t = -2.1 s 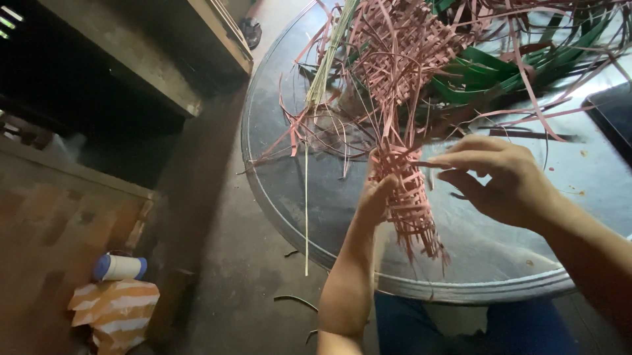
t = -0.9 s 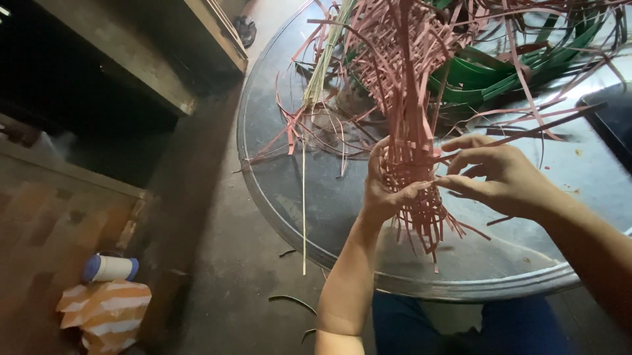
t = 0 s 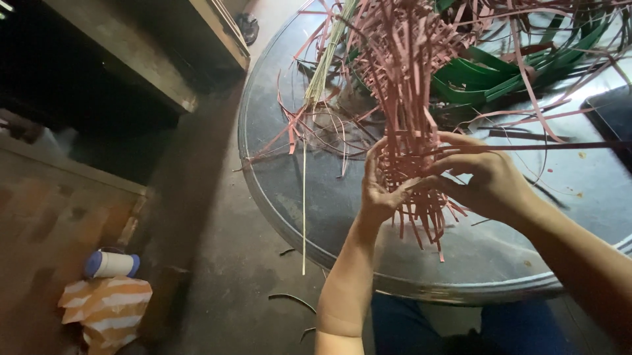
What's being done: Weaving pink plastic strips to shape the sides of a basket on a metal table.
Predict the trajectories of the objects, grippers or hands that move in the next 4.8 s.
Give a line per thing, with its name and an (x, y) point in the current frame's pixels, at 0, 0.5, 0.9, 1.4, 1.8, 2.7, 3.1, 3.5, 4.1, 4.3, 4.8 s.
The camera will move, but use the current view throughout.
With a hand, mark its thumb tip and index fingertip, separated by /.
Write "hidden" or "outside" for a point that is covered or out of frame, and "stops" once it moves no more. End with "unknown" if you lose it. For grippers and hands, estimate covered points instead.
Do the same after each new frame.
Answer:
left hand: (418, 184)/(390, 141) (407, 179)/(391, 139) (413, 185)/(388, 144) (423, 186)/(393, 145) (420, 184)/(393, 146) (417, 184)/(392, 154) (413, 180)/(387, 159) (411, 181)/(385, 161) (414, 180)/(391, 160) (416, 178)/(392, 157) (424, 182)/(400, 154)
right hand: (428, 181)/(425, 174) (437, 173)/(455, 180) (434, 174)/(442, 175) (436, 175)/(441, 176) (434, 176)/(439, 173) (437, 173)/(444, 175) (430, 170)/(439, 173) (426, 170)/(432, 171) (428, 170)/(434, 172) (428, 168)/(434, 171) (433, 175)/(444, 172)

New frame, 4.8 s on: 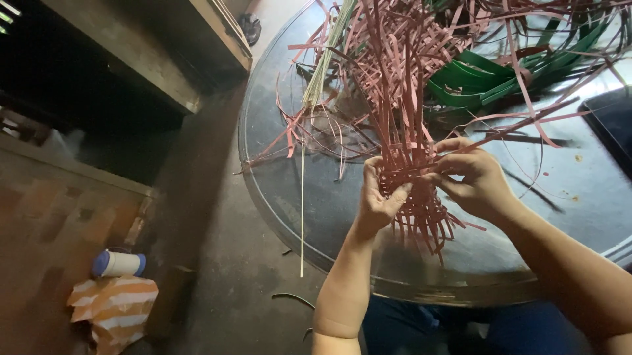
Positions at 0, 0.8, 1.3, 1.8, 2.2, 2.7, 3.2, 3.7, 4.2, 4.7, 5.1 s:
left hand: (415, 186)/(392, 159) (398, 186)/(390, 164) (394, 184)/(384, 160) (396, 185)/(390, 162) (404, 184)/(393, 160) (406, 186)/(385, 149) (417, 184)/(381, 153) (398, 188)/(398, 190) (410, 186)/(411, 168) (397, 196)/(417, 156) (394, 198)/(415, 170)
right hand: (424, 179)/(435, 176) (441, 176)/(436, 173) (431, 179)/(428, 167) (440, 176)/(436, 168) (430, 169)/(428, 156) (426, 170)/(413, 164) (427, 172)/(423, 176) (421, 185)/(417, 191) (423, 192)/(418, 201) (423, 207)/(421, 206) (429, 193)/(417, 184)

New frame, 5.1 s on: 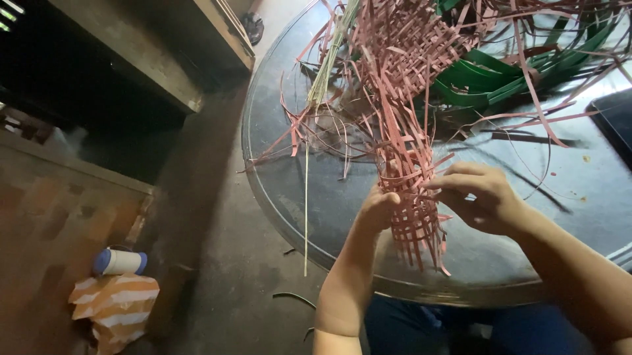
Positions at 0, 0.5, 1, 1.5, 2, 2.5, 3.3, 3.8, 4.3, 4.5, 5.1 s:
partly woven pink plastic basket: (409, 186) (413, 188) (414, 190) (411, 194) (413, 191) (427, 180) (425, 182) (419, 178) (414, 180) (413, 180) (419, 182)
left hand: (400, 200)/(421, 172) (415, 200)/(429, 181) (406, 210)/(427, 175) (400, 204)/(422, 172) (401, 205)/(419, 181) (423, 180)/(422, 167) (427, 197)/(433, 172) (424, 198)/(418, 160) (423, 194)/(409, 156) (429, 192)/(412, 154) (433, 195)/(419, 162)
right hand: (436, 195)/(424, 187) (427, 203)/(425, 198) (433, 206)/(435, 204) (437, 205)/(445, 211) (431, 200)/(427, 193) (437, 174)/(441, 169) (441, 186)/(443, 185) (423, 183)/(433, 165) (424, 190)/(425, 177) (432, 188)/(431, 182) (444, 189)/(441, 187)

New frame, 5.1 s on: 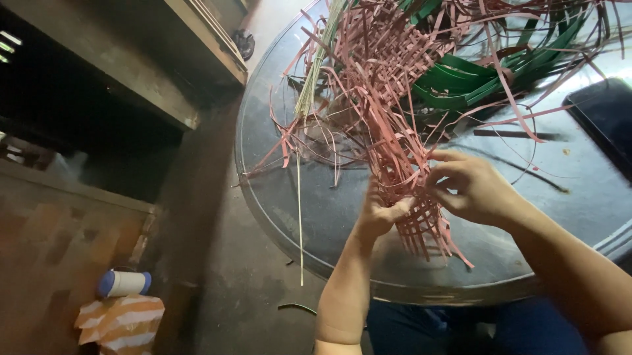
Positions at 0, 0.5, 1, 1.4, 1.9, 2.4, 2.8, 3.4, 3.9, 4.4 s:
left hand: (420, 196)/(404, 165) (412, 201)/(418, 180) (413, 204)/(417, 181) (407, 210)/(414, 182) (409, 211)/(419, 184) (417, 198)/(410, 165) (396, 189)/(391, 163) (419, 195)/(393, 152) (417, 198)/(378, 152) (404, 211)/(402, 170)
right hand: (429, 190)/(425, 188) (430, 194)/(436, 196) (435, 188)/(433, 195) (431, 192)/(438, 179) (437, 168)/(454, 166) (417, 184)/(407, 179) (429, 170)/(421, 164) (410, 192)/(412, 186) (413, 193)/(416, 192) (432, 179)/(432, 158)

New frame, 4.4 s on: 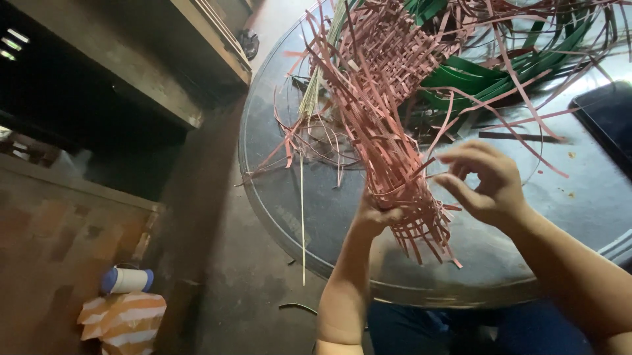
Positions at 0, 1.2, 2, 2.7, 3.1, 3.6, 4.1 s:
partly woven pink plastic basket: (402, 187) (400, 180) (399, 183) (374, 178) (378, 180) (394, 180) (380, 179)
left hand: (407, 212)/(405, 172) (421, 206)/(392, 159) (400, 211)/(399, 173) (362, 185)/(362, 163) (370, 181)/(376, 162) (392, 198)/(384, 162) (377, 198)/(381, 143)
right hand: (435, 181)/(435, 160) (421, 180)/(422, 172) (447, 177)/(450, 174) (445, 187)/(450, 177) (449, 184)/(434, 177) (441, 206)/(444, 210) (452, 181)/(434, 185)

